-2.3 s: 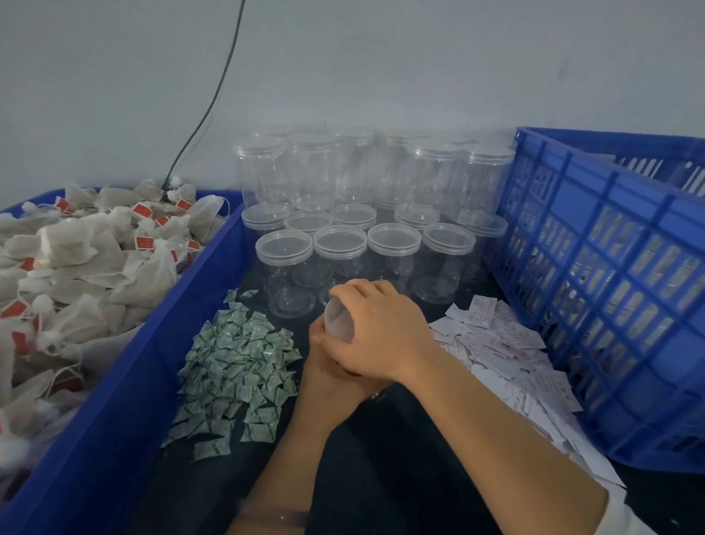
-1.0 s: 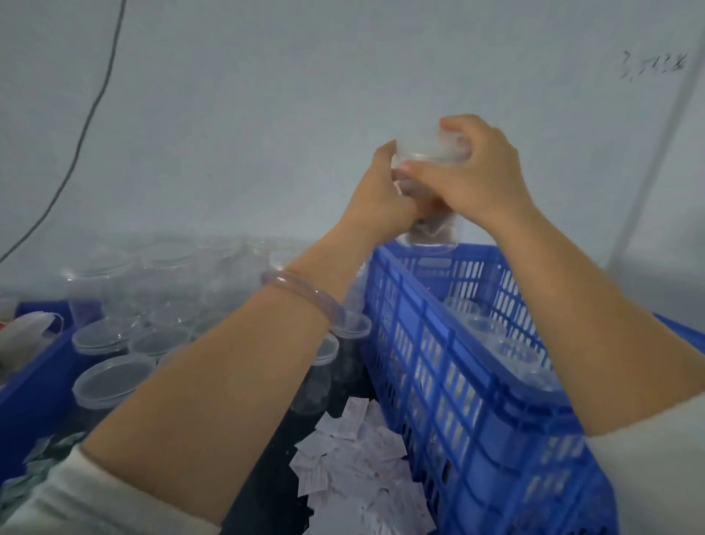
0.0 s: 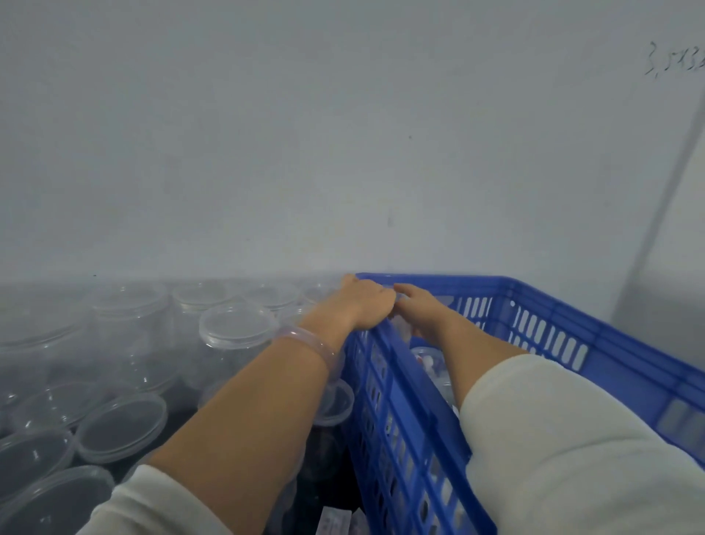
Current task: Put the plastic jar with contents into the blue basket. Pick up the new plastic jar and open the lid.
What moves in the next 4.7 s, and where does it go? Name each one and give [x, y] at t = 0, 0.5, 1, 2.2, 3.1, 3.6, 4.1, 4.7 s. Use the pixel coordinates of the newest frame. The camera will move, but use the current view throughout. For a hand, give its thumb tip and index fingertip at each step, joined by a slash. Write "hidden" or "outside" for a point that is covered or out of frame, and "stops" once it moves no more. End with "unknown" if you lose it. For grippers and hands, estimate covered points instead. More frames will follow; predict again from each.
clear plastic jar: [238, 355] [238, 355] [235, 361] [200, 364] outside outside outside outside
clear round jar lid: [238, 323] [238, 323] [228, 336] [183, 338] outside outside outside outside
left hand: [377, 293]/[381, 307] [341, 282]/[344, 262] [230, 363]/[212, 319] [188, 369]/[154, 329] unknown
right hand: [385, 313]/[386, 291] [410, 294]/[407, 260] [235, 356]/[232, 321] [319, 358]/[341, 316] outside outside outside outside

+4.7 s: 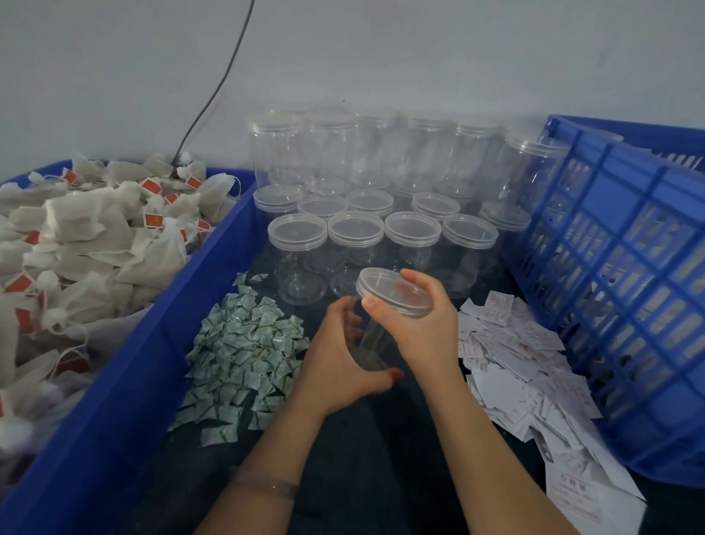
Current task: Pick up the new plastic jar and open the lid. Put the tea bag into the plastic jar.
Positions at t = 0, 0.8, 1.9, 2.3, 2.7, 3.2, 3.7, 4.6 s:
clear plastic jar: [382, 325] [378, 339] [367, 351] [366, 342] [363, 342] [365, 343] [343, 329] [262, 323]
clear round jar lid: [393, 291] [396, 296] [374, 310] [371, 306] [369, 305] [383, 293] [401, 343] [386, 350]
left hand: [404, 378]/[361, 299] [402, 386]/[369, 309] [394, 401]/[361, 317] [391, 398]/[354, 318] [390, 398]/[355, 326] [397, 401]/[351, 314] [377, 383]/[324, 310] [186, 213]/[195, 205]
right hand: [361, 302]/[398, 269] [340, 309]/[377, 267] [340, 334]/[362, 267] [331, 332]/[367, 269] [329, 327]/[384, 272] [356, 301]/[367, 278] [428, 314]/[418, 333] [225, 351]/[270, 282]

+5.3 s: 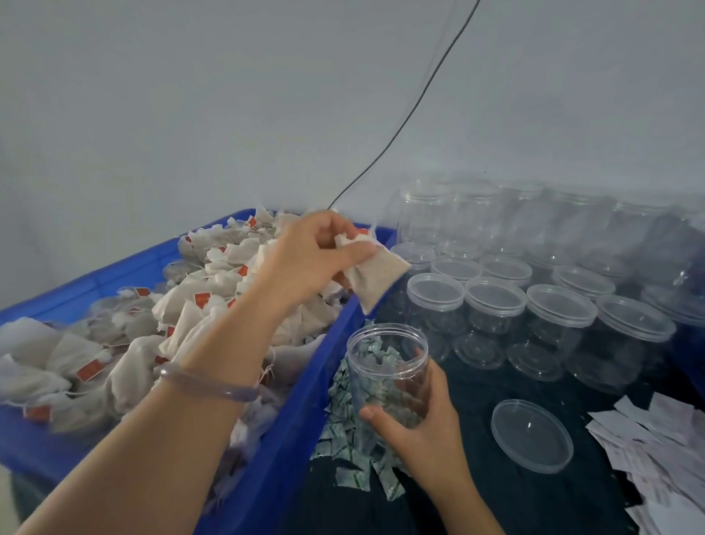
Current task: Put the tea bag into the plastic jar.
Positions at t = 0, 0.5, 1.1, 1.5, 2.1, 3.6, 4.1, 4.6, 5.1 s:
white tea bag with red tag: [372, 271] [396, 382] [386, 394] [388, 397] [388, 397] hidden hidden hidden hidden
white tea bag with red tag: hidden [279, 262] [283, 269] [371, 286] [386, 421] [382, 425] [382, 426] hidden hidden
white tea bag with red tag: hidden hidden hidden hidden [332, 274] [400, 392] [400, 395] hidden hidden
white tea bag with red tag: hidden hidden hidden hidden hidden [329, 282] [318, 288] [403, 366] [382, 374]
left hand: [375, 244]/[359, 238] [417, 347]/[417, 340] [290, 284]/[261, 261] [387, 268]/[391, 253] [326, 264]/[346, 252] [335, 292]/[327, 259] [306, 296]/[316, 288] [406, 372]/[413, 362] [277, 270]/[276, 246]
right hand: [356, 424]/[401, 348] [366, 425]/[408, 349] [358, 431]/[400, 351] [358, 430]/[404, 351] [359, 432]/[399, 350] [356, 439]/[396, 359] stops

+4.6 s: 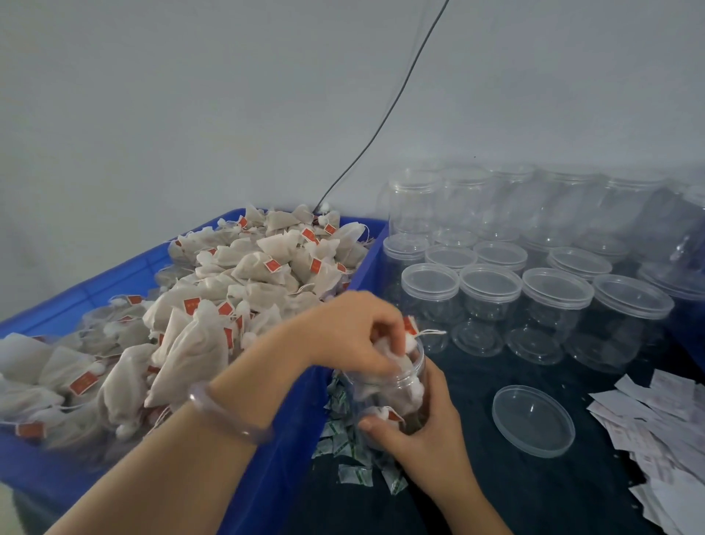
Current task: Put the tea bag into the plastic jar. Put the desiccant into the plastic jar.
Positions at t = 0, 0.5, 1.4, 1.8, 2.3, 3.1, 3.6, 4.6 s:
clear plastic jar: [388, 392] [383, 386] [390, 389] [394, 387] [518, 414] [531, 449] [530, 456] [523, 444]
white tea bag with red tag: [397, 359] [377, 368] hidden hidden hidden hidden hidden hidden
white tea bag with red tag: [260, 268] [258, 260] [390, 352] [397, 372] [534, 411] [551, 457] [559, 458] [551, 450]
small green desiccant packet: hidden hidden hidden hidden hidden [409, 376] [553, 409] [510, 409]
left hand: [400, 365]/[407, 354] [267, 269]/[265, 245] [403, 350]/[414, 334] [391, 364]/[410, 363] [407, 332]/[412, 292] [404, 377]/[415, 377] [567, 388]/[576, 370] [551, 484]/[511, 394]
right hand: [356, 431]/[392, 348] [352, 433]/[390, 350] [359, 428]/[397, 346] [357, 426]/[402, 343] [480, 465]/[527, 380] [486, 500]/[533, 413] [487, 492]/[532, 405] [526, 486]/[535, 397]

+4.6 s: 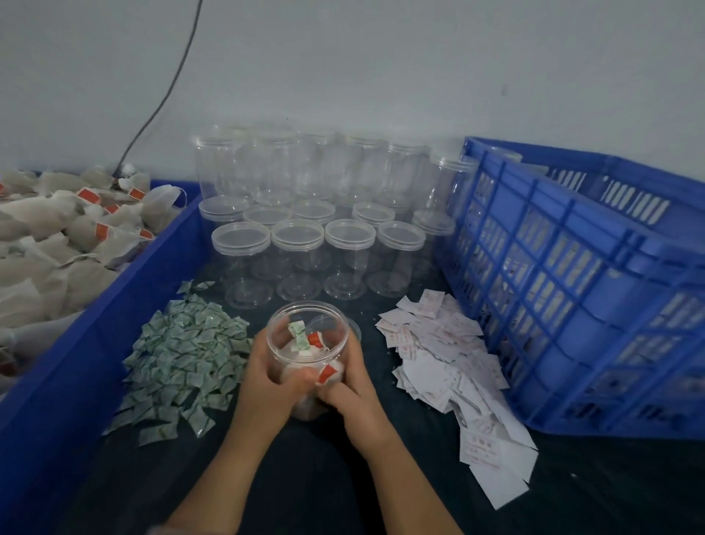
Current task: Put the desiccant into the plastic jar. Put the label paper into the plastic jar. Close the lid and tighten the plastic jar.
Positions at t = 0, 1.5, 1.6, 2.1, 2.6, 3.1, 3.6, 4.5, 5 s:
clear round jar lid: [344, 333] [344, 333] [344, 333] [344, 333] hidden hidden hidden [339, 302] [298, 314]
white paper label: hidden [457, 330] [457, 330] [461, 315] [307, 311] [305, 337] [299, 339] stops
left hand: [319, 379]/[299, 321] [340, 386]/[305, 332] [340, 386]/[305, 332] [341, 388]/[304, 327] [344, 387]/[306, 323] [342, 388]/[307, 329] [345, 387]/[307, 321] [335, 379]/[294, 326] [331, 378]/[295, 321]
right hand: [311, 390]/[326, 322] [452, 327]/[444, 324] [450, 327]/[444, 326] [477, 308]/[477, 300] [308, 297]/[311, 286] [305, 310]/[309, 316] [290, 308]/[305, 349] [337, 296]/[334, 288] [278, 341]/[273, 301]

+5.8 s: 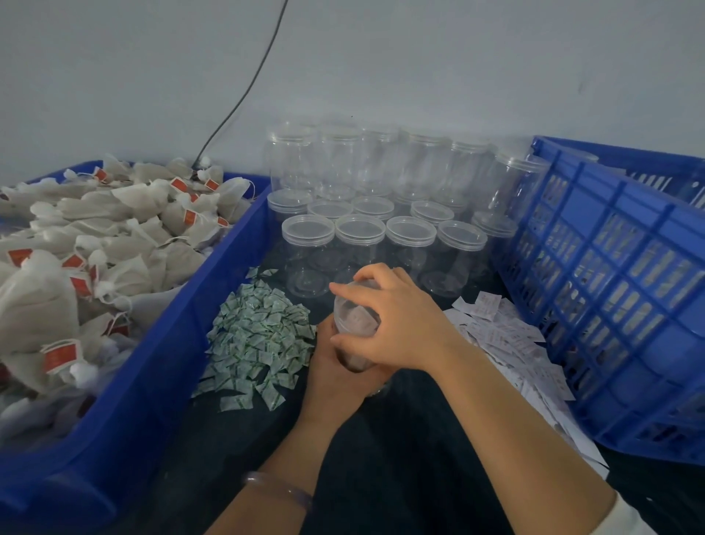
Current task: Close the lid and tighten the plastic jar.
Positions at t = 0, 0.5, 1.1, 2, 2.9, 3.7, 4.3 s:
left hand: [397, 364]/[359, 312] [399, 365]/[361, 314] [396, 367]/[357, 311] [400, 370]/[357, 319] [398, 373]/[364, 323] [401, 376]/[365, 330] [399, 368]/[374, 329]
right hand: [329, 337]/[325, 279] [325, 331]/[327, 284] [329, 332]/[327, 290] [328, 328]/[334, 290] [329, 336]/[328, 294] [324, 329]/[344, 297] [326, 331]/[336, 288]

